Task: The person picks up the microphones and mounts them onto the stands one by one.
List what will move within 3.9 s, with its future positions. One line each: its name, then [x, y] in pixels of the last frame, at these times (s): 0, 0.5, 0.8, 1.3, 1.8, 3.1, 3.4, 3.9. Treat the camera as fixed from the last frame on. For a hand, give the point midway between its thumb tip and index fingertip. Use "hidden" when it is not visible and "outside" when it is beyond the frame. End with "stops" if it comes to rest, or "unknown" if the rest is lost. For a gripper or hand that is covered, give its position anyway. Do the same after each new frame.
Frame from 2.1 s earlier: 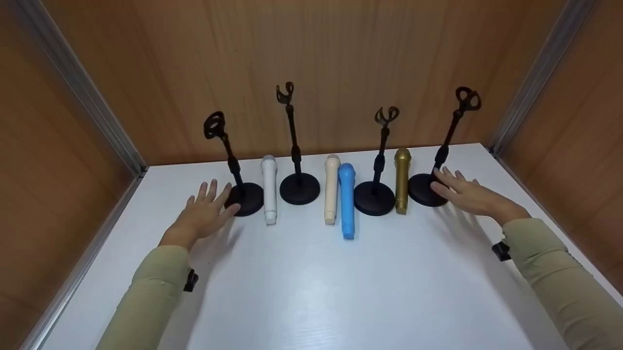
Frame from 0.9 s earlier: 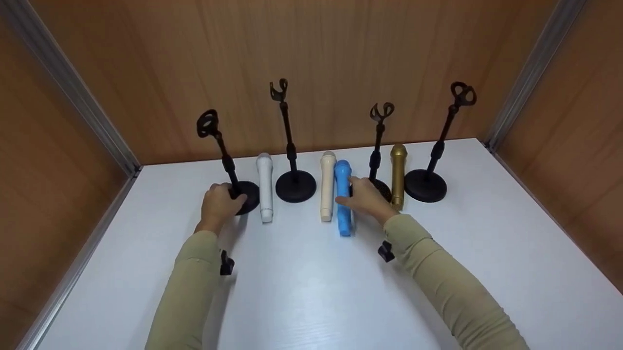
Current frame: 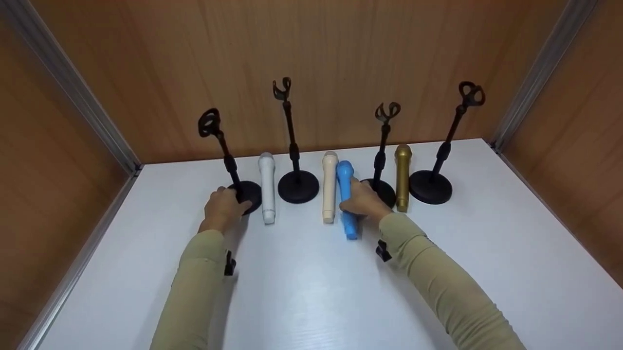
blue microphone: [348, 198] [348, 198] [351, 199] [350, 189] [350, 169] [352, 163] [353, 163] [349, 159]
left hand: [239, 199] [239, 199] [239, 200] [239, 201] [239, 200] [237, 199] [241, 204] [280, 166]
right hand: [340, 192] [342, 194] [347, 194] [348, 187] [343, 164] [342, 159] [344, 161] [339, 158]

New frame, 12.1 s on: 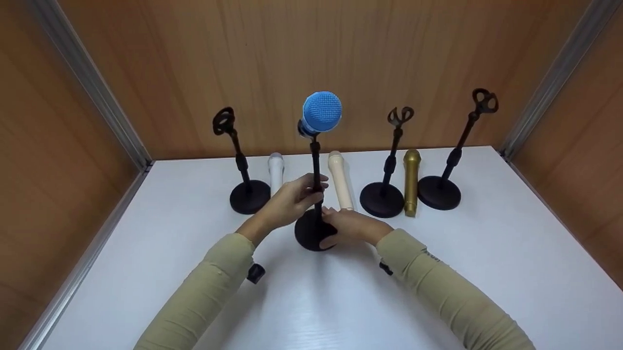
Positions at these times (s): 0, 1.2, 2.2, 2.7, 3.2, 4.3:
blue microphone: [317, 116] [319, 114] [316, 117] [306, 124] [316, 131] [318, 139]

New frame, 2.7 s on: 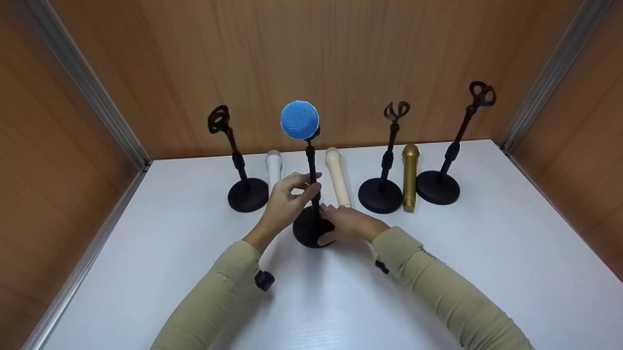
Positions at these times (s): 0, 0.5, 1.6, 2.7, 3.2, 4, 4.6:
blue microphone: [302, 121] [312, 128] [314, 136] [314, 144] stops

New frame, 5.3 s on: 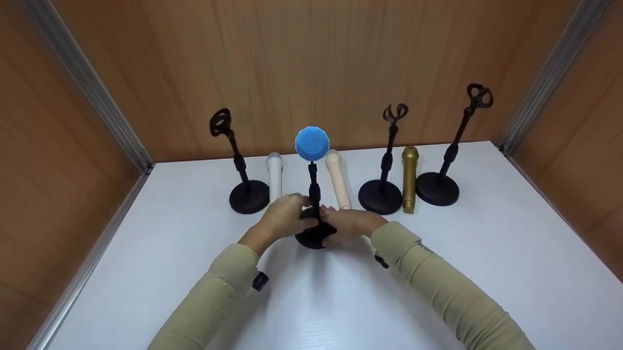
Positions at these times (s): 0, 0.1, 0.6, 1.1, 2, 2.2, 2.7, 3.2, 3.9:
blue microphone: [311, 143] [311, 143] [308, 141] [305, 127] [304, 102] stops
black microphone stand: [314, 189] [314, 190] [314, 189] [313, 176] [309, 153] stops
left hand: [313, 217] [313, 226] [312, 229] [309, 215] [306, 190] stops
right hand: [314, 226] [314, 225] [314, 224] [315, 212] [313, 191] [313, 192] [317, 183] [327, 179] [332, 192]

